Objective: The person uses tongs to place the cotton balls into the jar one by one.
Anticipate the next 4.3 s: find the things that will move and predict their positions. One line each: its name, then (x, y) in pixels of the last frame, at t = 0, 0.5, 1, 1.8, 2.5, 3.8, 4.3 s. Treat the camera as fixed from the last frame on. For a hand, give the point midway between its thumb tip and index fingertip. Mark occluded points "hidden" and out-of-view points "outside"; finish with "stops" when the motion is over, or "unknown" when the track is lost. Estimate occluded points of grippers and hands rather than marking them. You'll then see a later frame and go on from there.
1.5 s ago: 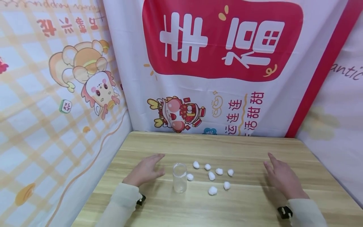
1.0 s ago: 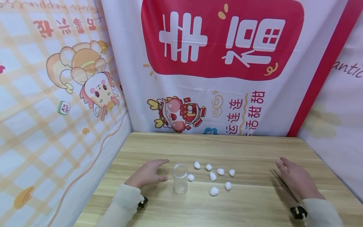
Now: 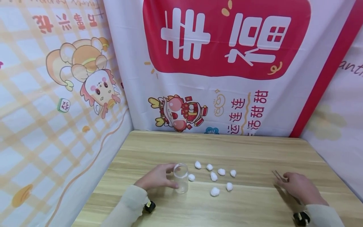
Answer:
metal tweezers: (283, 180) (282, 180) (280, 180) (275, 169) (275, 165) (280, 155) (277, 154)
right hand: (275, 181) (276, 183) (278, 183) (273, 168) (272, 162) (273, 149) (274, 148)

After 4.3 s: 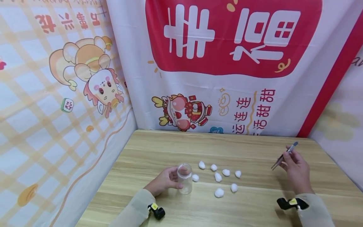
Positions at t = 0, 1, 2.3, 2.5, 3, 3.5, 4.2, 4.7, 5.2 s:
metal tweezers: (285, 156) (278, 156) (264, 158) (261, 159) (257, 160) (253, 160) (250, 160) stops
right hand: (281, 149) (277, 152) (264, 155) (261, 155) (256, 155) (252, 156) (248, 155) stops

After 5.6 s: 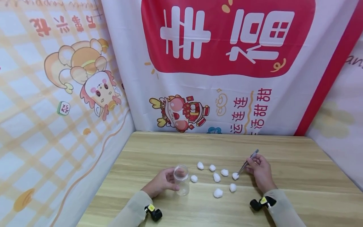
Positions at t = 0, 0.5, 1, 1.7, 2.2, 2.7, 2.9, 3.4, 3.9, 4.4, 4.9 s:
metal tweezers: (248, 162) (250, 160) (251, 157) (251, 152) (248, 150) (242, 148) (240, 148) (237, 147) (233, 145) (230, 145) (226, 145)
white cotton ball: (235, 176) (237, 174) (237, 169) (236, 164) (232, 162) (227, 161) (225, 161) (222, 160) (218, 158) (215, 157) (211, 158)
right hand: (246, 157) (248, 156) (250, 152) (251, 147) (247, 145) (242, 143) (241, 142) (237, 141) (234, 140) (231, 139) (226, 139)

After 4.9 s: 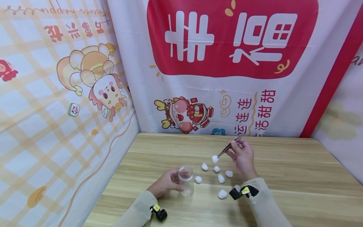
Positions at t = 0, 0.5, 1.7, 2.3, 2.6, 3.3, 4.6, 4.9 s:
metal tweezers: (230, 146) (225, 146) (215, 148) (210, 149) (207, 150) (203, 153) stops
white cotton ball: (215, 159) (211, 160) (201, 163) (196, 165) (192, 166) (188, 170) (187, 189) (187, 189)
right hand: (231, 140) (226, 140) (216, 142) (210, 144) (207, 144) (202, 147) stops

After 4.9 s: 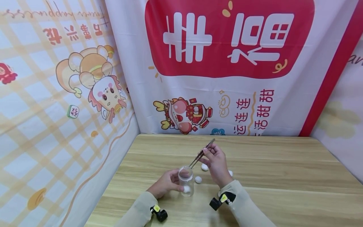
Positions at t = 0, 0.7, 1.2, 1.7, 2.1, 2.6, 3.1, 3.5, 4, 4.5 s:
metal tweezers: (202, 154) (208, 152) (213, 152) (217, 152) (223, 153) (231, 154) (235, 154) (238, 156) (240, 157) (241, 158)
right hand: (202, 147) (207, 145) (212, 145) (216, 146) (222, 147) (230, 148) (234, 149) (237, 149) (239, 150) (239, 151)

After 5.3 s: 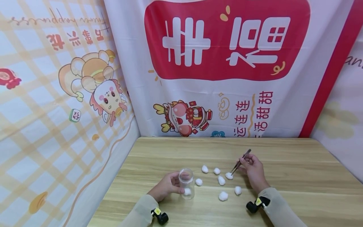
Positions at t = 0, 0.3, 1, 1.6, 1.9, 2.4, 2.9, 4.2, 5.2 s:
metal tweezers: (241, 161) (241, 163) (242, 163) (243, 161) (243, 160) (244, 158) (244, 155) (244, 152) (236, 151)
white cotton ball: (229, 176) (229, 176) (230, 176) (230, 173) (229, 172) (230, 170) (229, 167) (228, 163) (220, 163)
right hand: (238, 156) (238, 158) (240, 159) (241, 156) (241, 155) (241, 153) (242, 150) (243, 145) (235, 145)

